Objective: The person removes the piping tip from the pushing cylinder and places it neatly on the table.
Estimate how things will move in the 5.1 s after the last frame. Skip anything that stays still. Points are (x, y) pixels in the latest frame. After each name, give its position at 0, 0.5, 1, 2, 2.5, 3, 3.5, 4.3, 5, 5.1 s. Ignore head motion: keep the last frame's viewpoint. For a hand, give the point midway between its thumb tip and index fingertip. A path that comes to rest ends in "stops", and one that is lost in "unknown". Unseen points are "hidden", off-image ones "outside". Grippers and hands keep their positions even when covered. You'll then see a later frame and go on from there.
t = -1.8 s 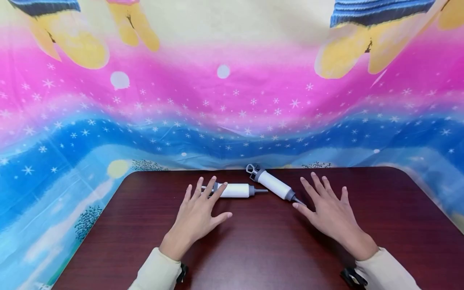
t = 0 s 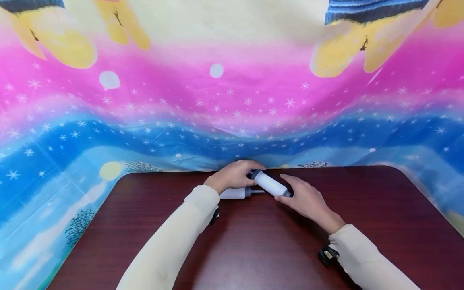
white piping cylinder: (268, 184) (267, 182) (268, 181) (269, 181) (268, 178) (262, 179) (254, 184) (247, 191) stops
gray screw collar: (287, 193) (287, 193) (287, 190) (290, 189) (289, 186) (287, 187) (280, 187) (275, 190) stops
left hand: (264, 176) (264, 176) (267, 178) (268, 177) (267, 175) (260, 178) (252, 184) (250, 193) stops
right hand: (281, 185) (281, 187) (280, 188) (282, 186) (282, 183) (277, 184) (270, 186) (264, 191) (268, 192) (268, 192)

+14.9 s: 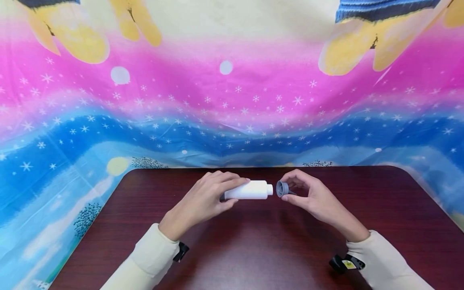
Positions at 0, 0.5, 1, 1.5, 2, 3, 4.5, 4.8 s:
white piping cylinder: (244, 190) (230, 199) (223, 203) (221, 207) stops
left hand: (245, 191) (233, 199) (227, 204) (225, 206) (223, 207) (223, 207) (226, 207) (227, 207)

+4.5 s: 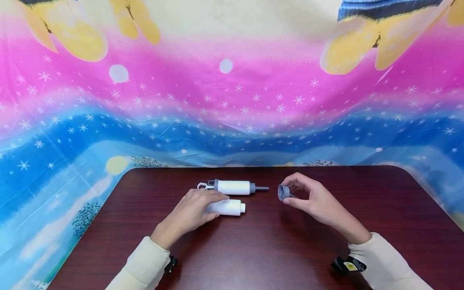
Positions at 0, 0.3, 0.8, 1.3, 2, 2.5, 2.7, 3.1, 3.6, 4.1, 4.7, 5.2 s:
gray screw collar: (283, 193) (284, 193) (284, 193) (284, 194) (281, 195) (279, 197) (279, 197) (279, 198) (277, 198) (275, 196) (273, 194) (272, 193)
long gray piping tip: (292, 195) (292, 195) (293, 196) (293, 197) (289, 198) (287, 199) (287, 200) (287, 200) (285, 200) (285, 200) stops
left hand: (225, 207) (227, 207) (232, 208) (245, 206) (272, 200) (281, 200) (282, 200) (281, 200) (280, 200) (279, 199) (277, 195) (276, 193)

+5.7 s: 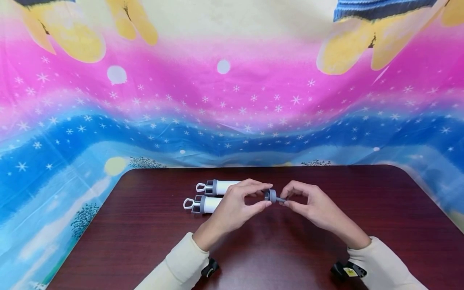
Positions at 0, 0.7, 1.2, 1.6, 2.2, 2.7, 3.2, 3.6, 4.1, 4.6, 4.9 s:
gray screw collar: (270, 195) (272, 197) (272, 197) (272, 197) (272, 196) (274, 195) (275, 195) (275, 195) (281, 193) (288, 193) (293, 196)
long gray piping tip: (279, 200) (280, 201) (279, 202) (279, 201) (280, 199) (281, 198) (281, 198) (281, 197) (269, 196) stops
right hand: (285, 202) (284, 203) (283, 203) (283, 202) (281, 198) (278, 197) (277, 197) (278, 196) (284, 194) (291, 194) (295, 196)

